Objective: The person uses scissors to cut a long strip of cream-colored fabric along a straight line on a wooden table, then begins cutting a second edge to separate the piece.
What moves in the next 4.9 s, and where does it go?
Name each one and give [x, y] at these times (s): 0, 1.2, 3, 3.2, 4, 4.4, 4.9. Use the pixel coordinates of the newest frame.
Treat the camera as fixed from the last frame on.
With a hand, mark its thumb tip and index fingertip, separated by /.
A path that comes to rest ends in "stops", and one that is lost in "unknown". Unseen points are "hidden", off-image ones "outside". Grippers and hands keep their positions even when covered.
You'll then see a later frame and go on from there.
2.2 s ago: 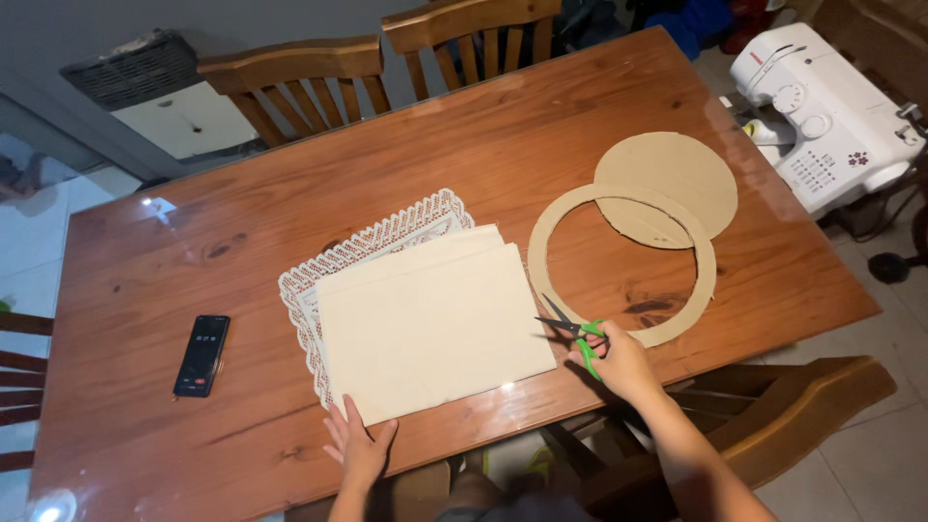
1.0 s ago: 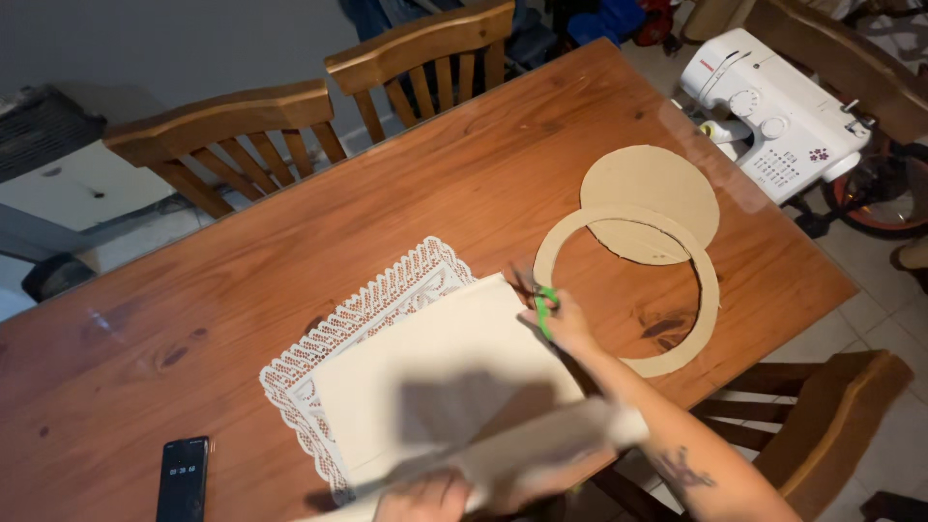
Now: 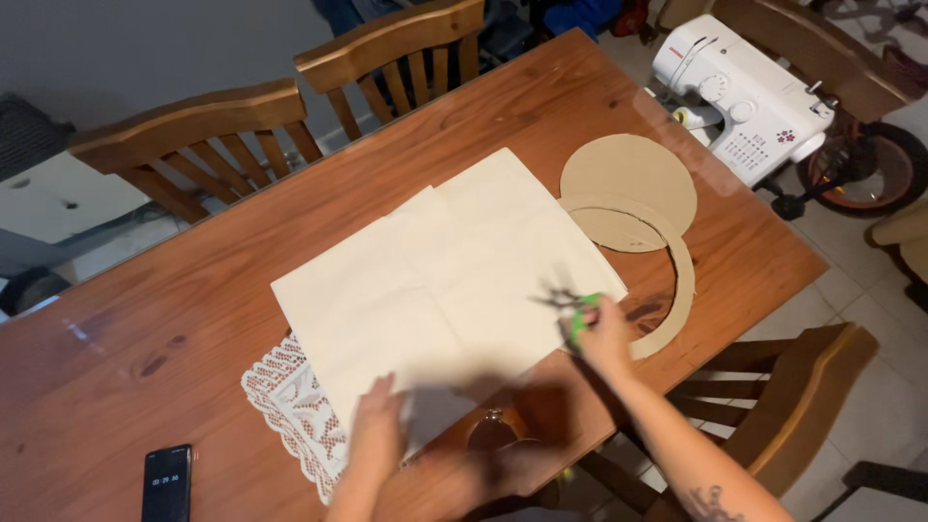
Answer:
green-handled scissors: [574, 307] [484, 348] [723, 121] [677, 161] [491, 317] [493, 327] [474, 480]
cream-colored fabric: [442, 290] [447, 290] [494, 270] [532, 249] [490, 256] [490, 256] [503, 273]
left hand: [401, 420]/[413, 394] [427, 364]/[435, 380] [275, 473]/[273, 476] [335, 447]/[335, 451] [413, 396]/[394, 372] [349, 425]/[316, 408] [349, 447]/[344, 459]
right hand: [570, 320]/[584, 315] [464, 366]/[462, 365] [738, 133]/[744, 135] unknown

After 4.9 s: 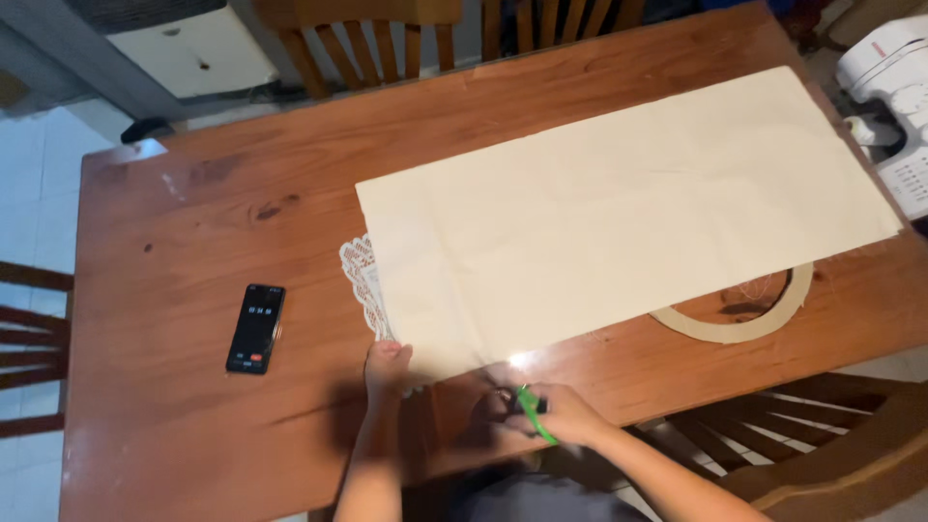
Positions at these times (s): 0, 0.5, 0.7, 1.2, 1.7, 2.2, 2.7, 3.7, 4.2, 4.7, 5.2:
green-handled scissors: [529, 406] [475, 438] [456, 427] [456, 419] [449, 419] [454, 432] [450, 420] [439, 412] [437, 417] [458, 443] [678, 293]
cream-colored fabric: [616, 225] [611, 222] [608, 221] [597, 223] [600, 223] [599, 223] [600, 221] [598, 220] [597, 220] [596, 220] [594, 234]
left hand: [409, 346]/[401, 355] [426, 363]/[420, 367] [422, 370]/[413, 385] [409, 362]/[402, 389] [418, 373]/[411, 388] [419, 365]/[403, 383] [426, 374]/[423, 379] [424, 379]/[423, 389] [421, 380]/[423, 390] [412, 375]/[411, 382] [393, 352]/[400, 343]
right hand: [510, 419]/[518, 412] [457, 449]/[477, 477] [436, 430]/[453, 468] [438, 422]/[453, 464] [430, 422]/[443, 463] [433, 436]/[452, 478] [431, 423]/[446, 461] [420, 417]/[437, 453] [417, 423]/[433, 459] [448, 468]/[478, 475] [658, 270]/[699, 289]

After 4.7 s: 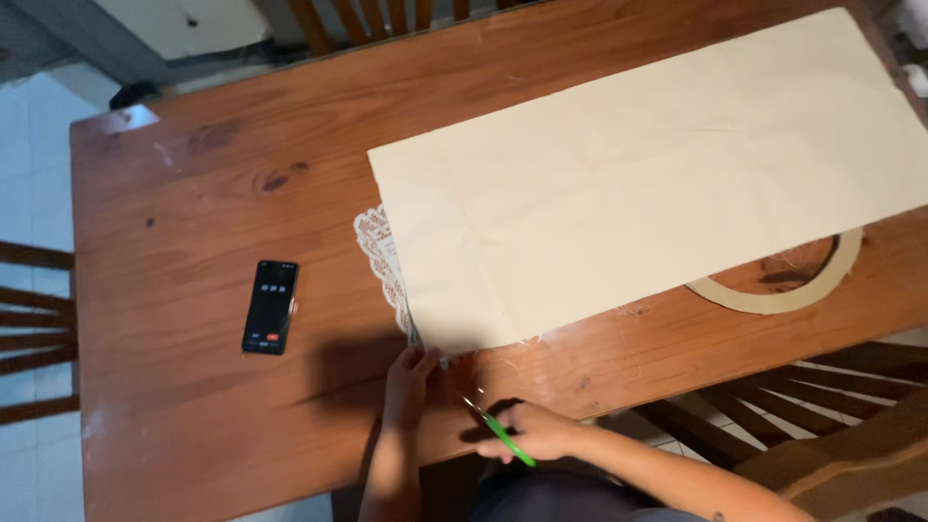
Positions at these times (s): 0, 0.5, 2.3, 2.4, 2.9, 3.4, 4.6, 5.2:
green-handled scissors: [489, 421] [719, 264] outside outside [587, 405] [534, 417] [523, 418] [521, 417]
cream-colored fabric: [641, 186] [637, 200] [662, 156] [654, 158] [669, 141] [659, 159] stops
left hand: [437, 350]/[436, 358] [422, 329]/[428, 319] [492, 372]/[498, 380] [499, 376]/[500, 388] [499, 366]/[494, 379] [504, 372]/[503, 377] [496, 374]/[491, 385] [497, 375]/[496, 381]
right hand: [480, 446]/[510, 452] [698, 240]/[743, 260] outside outside [573, 429]/[595, 440] [517, 421]/[536, 451] [502, 420]/[524, 450] [502, 420]/[524, 456]

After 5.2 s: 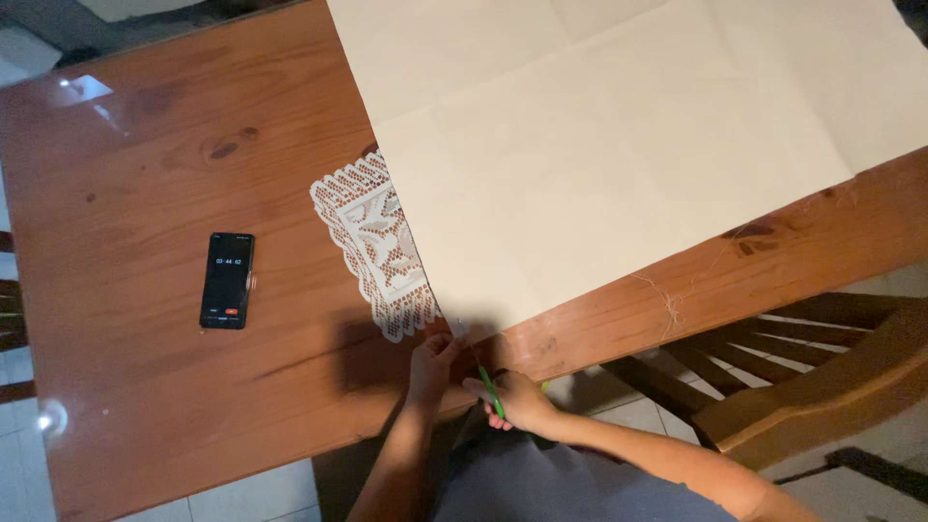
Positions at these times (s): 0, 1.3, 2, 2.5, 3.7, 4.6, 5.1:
green-handled scissors: [484, 377] [482, 370] [477, 353] [472, 342] [458, 313] [452, 297] [445, 283]
left hand: [464, 338]/[463, 345] [460, 341]/[459, 351] [459, 348]/[458, 360] [460, 361]/[467, 358] [468, 367]/[453, 374] stops
right hand: [466, 381]/[488, 414] [462, 376]/[495, 411] [455, 358]/[480, 387] [448, 343]/[475, 375] [438, 321]/[467, 356] [429, 299]/[462, 332] [421, 282]/[449, 319]

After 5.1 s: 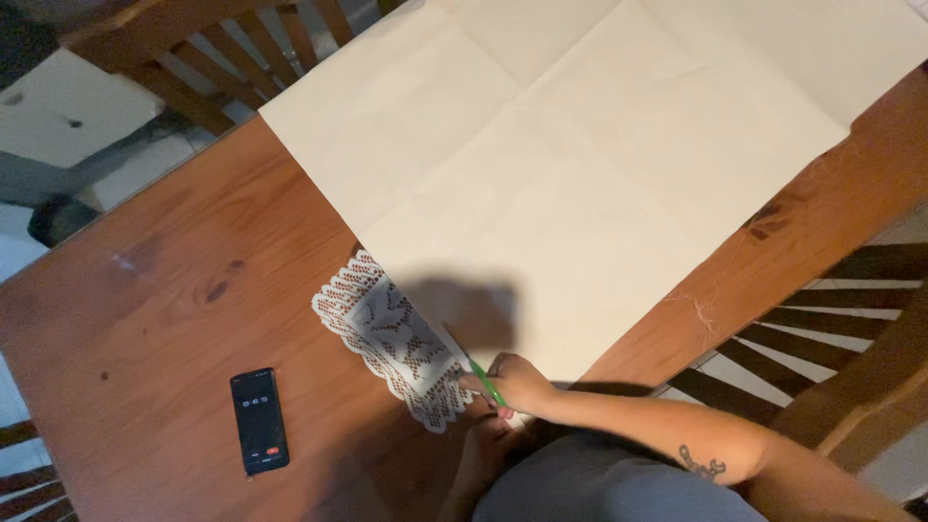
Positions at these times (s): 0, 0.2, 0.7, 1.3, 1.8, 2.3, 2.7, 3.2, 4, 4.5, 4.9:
green-handled scissors: [477, 371] [477, 369] [470, 360] [454, 346] [453, 342] [454, 340] [448, 328] [446, 329] [425, 306] [419, 300] [414, 295]
cream-colored fabric: [583, 152] [584, 152] [582, 153] [577, 150] [578, 151] [572, 152] [573, 153] [578, 156] [573, 153] [567, 144] [566, 142]
left hand: [524, 431]/[512, 446] [525, 432]/[506, 450] [535, 434]/[520, 449] [531, 438]/[531, 443] [491, 417]/[495, 425] [425, 309]/[432, 333] [428, 316]/[428, 322] [432, 321]/[427, 323] [423, 318]/[430, 334] [429, 323]/[433, 330] [430, 324]/[437, 332]
right hand: [454, 379]/[492, 406] [451, 377]/[492, 403] [449, 371]/[488, 398] [431, 354]/[469, 373] [435, 352]/[466, 372] [441, 357]/[466, 375] [436, 346]/[459, 363] [445, 347]/[457, 364] [425, 325]/[441, 341] [396, 308]/[423, 340] [391, 304]/[426, 331]

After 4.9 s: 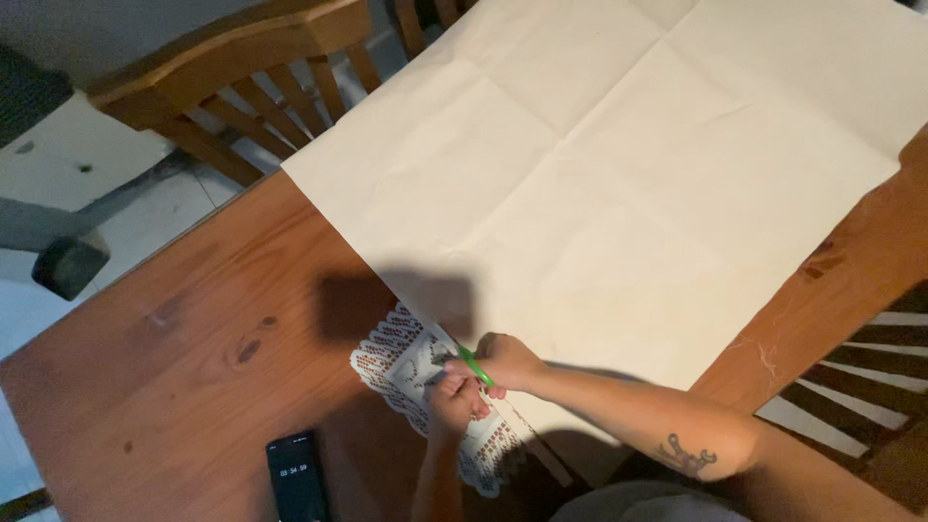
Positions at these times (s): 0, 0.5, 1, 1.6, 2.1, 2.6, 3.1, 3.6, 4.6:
green-handled scissors: [465, 355] [460, 350] [454, 344] [453, 348] [453, 347] [452, 348] [448, 344] [443, 343] [437, 336]
left hand: [474, 378]/[482, 387] [479, 378]/[490, 383] [485, 379]/[493, 380] [495, 395]/[502, 392] [506, 405]/[509, 409] [519, 419]/[519, 435] [532, 430]/[527, 449] [532, 437]/[539, 437] [552, 449]/[558, 453]
right hand: [442, 367]/[480, 393] [440, 363]/[478, 379] [434, 353]/[469, 367] [431, 359]/[471, 374] [432, 361]/[467, 364] [432, 362]/[467, 370] [426, 359]/[462, 368] [419, 358]/[466, 370] [410, 352]/[444, 361]

